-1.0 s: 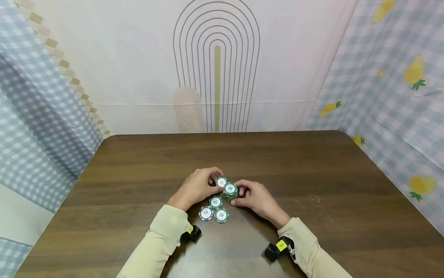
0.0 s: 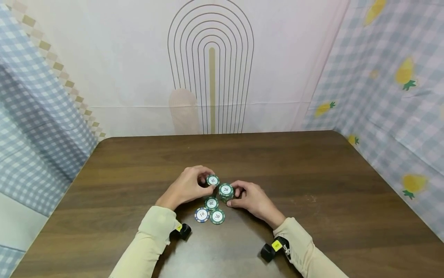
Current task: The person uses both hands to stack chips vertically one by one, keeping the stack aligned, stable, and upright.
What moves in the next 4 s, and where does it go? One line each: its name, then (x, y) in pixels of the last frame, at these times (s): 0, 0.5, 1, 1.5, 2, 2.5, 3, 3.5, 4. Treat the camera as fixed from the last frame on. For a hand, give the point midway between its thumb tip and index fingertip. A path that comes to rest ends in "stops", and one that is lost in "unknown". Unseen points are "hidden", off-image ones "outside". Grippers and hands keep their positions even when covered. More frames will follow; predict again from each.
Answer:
green poker chip: (213, 181) (216, 181) (221, 185) (224, 186) stops
left hand: (216, 182) (219, 182) (223, 187) (226, 188) (227, 190) (228, 189) (224, 174) (207, 180) (201, 202)

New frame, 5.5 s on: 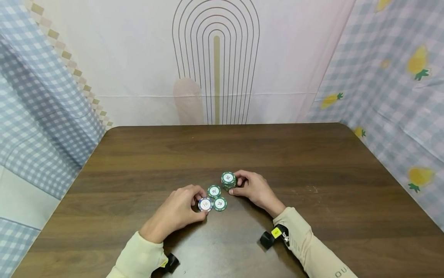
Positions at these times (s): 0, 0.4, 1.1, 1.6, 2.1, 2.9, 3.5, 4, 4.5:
blue poker chip: (205, 205) (209, 202) (215, 210) (215, 207) (212, 199) (219, 177) (227, 175) stops
left hand: (207, 206) (208, 204) (218, 210) (218, 208) (215, 200) (223, 178) (230, 175) stops

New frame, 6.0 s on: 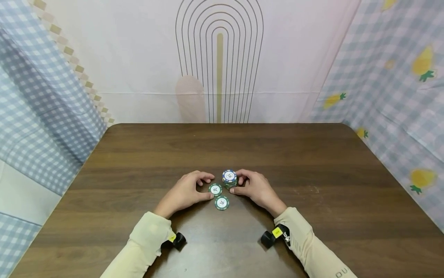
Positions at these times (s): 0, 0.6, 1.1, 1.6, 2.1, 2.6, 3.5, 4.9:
green poker chip: (215, 189) (215, 190) (215, 190) (214, 191) (215, 188) (216, 183) (223, 174) (229, 175)
left hand: (216, 187) (219, 190) (219, 191) (217, 192) (218, 190) (219, 184) (226, 175) (232, 176)

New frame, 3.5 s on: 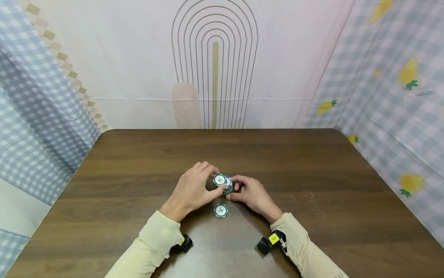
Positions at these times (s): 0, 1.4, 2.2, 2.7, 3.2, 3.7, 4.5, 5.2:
green poker chip: (221, 211) (221, 211) (221, 211) (221, 211) (221, 211) (221, 210) (219, 209) (215, 201)
left hand: (222, 180) (228, 182) (221, 185) (221, 200) (224, 209) (225, 212) (223, 210) (218, 202)

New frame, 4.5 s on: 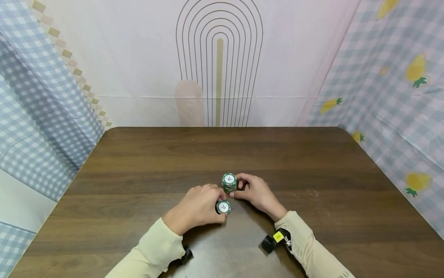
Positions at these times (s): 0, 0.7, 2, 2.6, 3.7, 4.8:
green poker chip: (223, 207) (218, 199) (227, 178) (229, 178) stops
left hand: (226, 208) (221, 200) (230, 178) (232, 178) (231, 175) (228, 182)

